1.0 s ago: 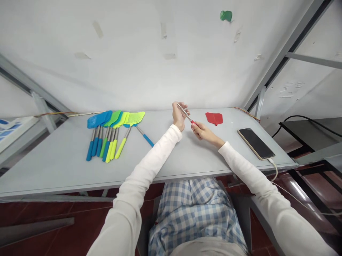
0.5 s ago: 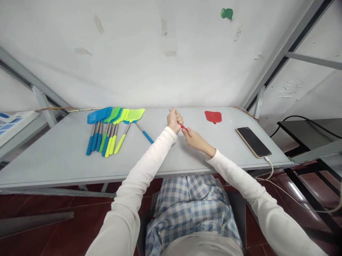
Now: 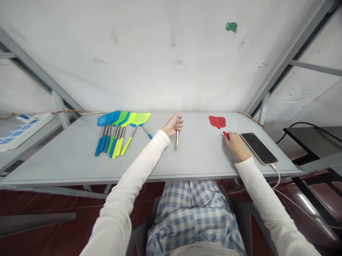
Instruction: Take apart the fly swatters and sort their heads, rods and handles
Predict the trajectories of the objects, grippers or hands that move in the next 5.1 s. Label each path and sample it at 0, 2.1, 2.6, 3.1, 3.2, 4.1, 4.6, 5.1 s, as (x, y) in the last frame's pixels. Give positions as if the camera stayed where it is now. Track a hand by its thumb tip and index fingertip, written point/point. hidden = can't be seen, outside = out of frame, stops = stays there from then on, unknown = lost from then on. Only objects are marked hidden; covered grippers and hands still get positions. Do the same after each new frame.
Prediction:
red swatter handle: (228, 137) (235, 136) (235, 136) (235, 136) (229, 135) (228, 139) stops
metal telescopic rod: (177, 132) (151, 135) stops
blue swatter head: (134, 125) (134, 125) (134, 125) (134, 125) (134, 125) (163, 114) (158, 103) (148, 82)
metal telescopic rod: (145, 130) (145, 130) (145, 130) (145, 130) (147, 130) (160, 130) (176, 123) (164, 112)
blue swatter handle: (151, 137) (151, 137) (151, 137) (151, 137) (151, 137) (153, 148) (186, 133) (193, 146)

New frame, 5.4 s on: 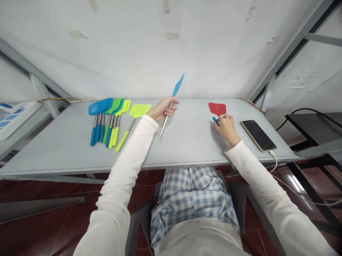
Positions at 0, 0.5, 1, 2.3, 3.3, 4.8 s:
blue swatter head: (178, 85) (203, 111) (209, 102) (235, 97) (232, 107) (232, 107)
metal telescopic rod: (167, 117) (172, 127) (192, 119) (165, 140) (185, 122) (175, 124)
left hand: (179, 98)/(178, 103) (190, 123)/(189, 123) (193, 122)/(193, 123) (177, 101)/(170, 110) (180, 85)/(186, 95) (176, 127)/(177, 129)
right hand: (215, 122)/(215, 124) (219, 97)/(209, 103) (224, 81)/(212, 89) (241, 81)/(241, 90) (184, 116)/(185, 123) (195, 106)/(189, 117)

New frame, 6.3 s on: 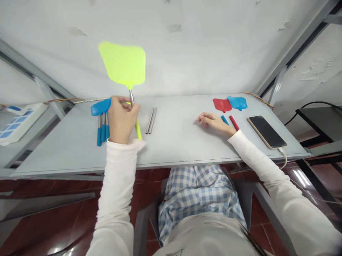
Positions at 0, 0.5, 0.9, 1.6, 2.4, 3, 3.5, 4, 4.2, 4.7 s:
neon yellow swatter head: (125, 65) (163, 73) (166, 82) (170, 83) (216, 110) (248, 82) (211, 100) (211, 104) stops
metal telescopic rod: (133, 102) (182, 102) (179, 105) (174, 123) (194, 129) (170, 122) (161, 124) (161, 120) (160, 121) hidden
neon yellow swatter handle: (138, 128) (194, 118) (189, 121) (217, 116) (219, 119) (220, 122) (220, 122) (220, 122) (220, 122) (227, 122)
left hand: (136, 108)/(130, 102) (183, 93)/(181, 97) (180, 82)/(181, 97) (178, 99)/(179, 104) (200, 125)/(201, 128) (175, 119)/(175, 125) (163, 99)/(158, 113) (162, 98)/(158, 108) (156, 100)/(159, 105) (162, 110)/(156, 103)
right hand: (199, 117)/(197, 122) (189, 115)/(188, 122) (185, 122)/(190, 127) (220, 121)/(218, 121) unknown

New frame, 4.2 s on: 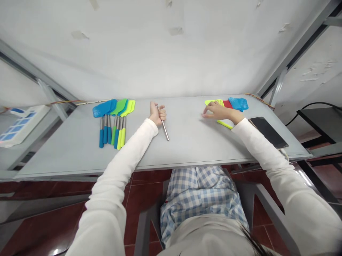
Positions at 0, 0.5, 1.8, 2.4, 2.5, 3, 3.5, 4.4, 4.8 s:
metal telescopic rod: (162, 122) hidden (151, 125) stops
neon yellow swatter handle: (224, 124) (228, 123) (226, 120) (232, 123) stops
neon yellow swatter head: (130, 106) (130, 106) (130, 106) (138, 87) (145, 70) (159, 78) (186, 80) (211, 98) (216, 92)
metal telescopic rod: (125, 122) (125, 122) hidden (144, 110) (155, 98) (177, 102) (169, 113) (193, 119) (198, 117)
neon yellow swatter handle: (123, 137) (123, 137) hidden (146, 131) (162, 124) (189, 119) (223, 119) hidden hidden
left hand: (158, 102)/(161, 106) (163, 111)/(157, 104) (126, 124)/(124, 121) (146, 114)/(145, 115) (157, 105)/(156, 107) (177, 83)/(176, 98) (181, 98)/(178, 103) (201, 116)/(202, 118) (202, 117)/(197, 124)
right hand: (203, 117)/(204, 115) (224, 118)/(222, 115) (222, 118)/(220, 118) (209, 122)/(208, 123) (198, 123)/(195, 122) (187, 118)/(192, 123) (223, 123)/(225, 117) (224, 75)/(211, 86) (225, 69)/(213, 81)

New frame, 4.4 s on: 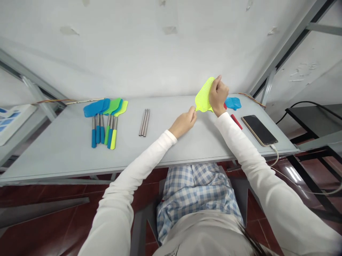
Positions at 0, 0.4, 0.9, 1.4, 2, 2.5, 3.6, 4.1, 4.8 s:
neon yellow swatter head: (205, 96) (210, 90) (221, 69) (209, 101) (211, 104) stops
metal telescopic rod: (188, 117) (192, 115) (199, 135) (181, 138) (189, 134) (182, 122) (133, 114) (127, 123) (127, 123)
neon yellow swatter head: (123, 107) (123, 107) (123, 107) (123, 107) (123, 107) (123, 107) (123, 107) (123, 107) (98, 83)
metal telescopic rod: (115, 123) (115, 123) (115, 123) (115, 123) (115, 123) (115, 123) (115, 123) (131, 115) (160, 99)
neon yellow swatter handle: (113, 139) (113, 139) (113, 139) (113, 139) (113, 139) (113, 139) (113, 139) (137, 126) (179, 102)
left hand: (196, 114)/(197, 116) (196, 115)/(191, 122) (198, 141)/(191, 149) (187, 136)/(190, 133) (197, 132)/(201, 136) (198, 111)/(196, 117) (136, 121)/(129, 115) (122, 123)/(121, 122) (158, 91)/(158, 96)
right hand: (217, 73)/(205, 85) (218, 68)/(207, 80) (245, 45)/(230, 64) (201, 87)/(207, 95) (178, 80)/(179, 101) (166, 94)/(172, 111) (211, 107)/(208, 115) (212, 108)/(209, 115) (182, 116)/(181, 104)

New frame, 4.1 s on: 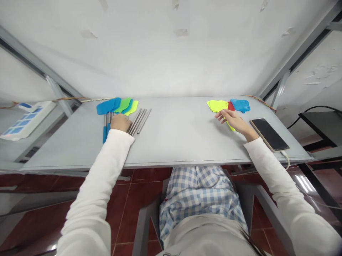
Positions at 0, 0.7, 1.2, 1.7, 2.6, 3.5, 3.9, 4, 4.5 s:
neon yellow swatter head: (133, 107) (113, 83) (152, 85) (164, 79) (209, 95) (214, 89) (241, 72) (235, 75) (217, 106)
metal telescopic rod: (141, 113) (169, 100) (178, 107) (168, 119) (189, 119) (191, 111) (190, 137) (187, 134) (182, 124)
neon yellow swatter handle: (151, 122) (187, 103) (193, 118) (220, 115) (203, 127) stops
left hand: (131, 122)/(129, 121) (167, 92)/(167, 97) (174, 89)/(179, 98) (172, 90)/(167, 97) (197, 112)/(193, 120) (197, 105)/(199, 111) (205, 111)/(200, 122) (202, 111)/(196, 122) (184, 103)/(186, 108)
right hand: (219, 110)/(216, 117) (189, 117)/(188, 105) (187, 118)/(189, 120) (216, 119)/(216, 111) (214, 92)/(210, 95) (225, 86)/(216, 85) (258, 68)/(241, 77) (260, 68)/(244, 76) (228, 91)/(225, 96)

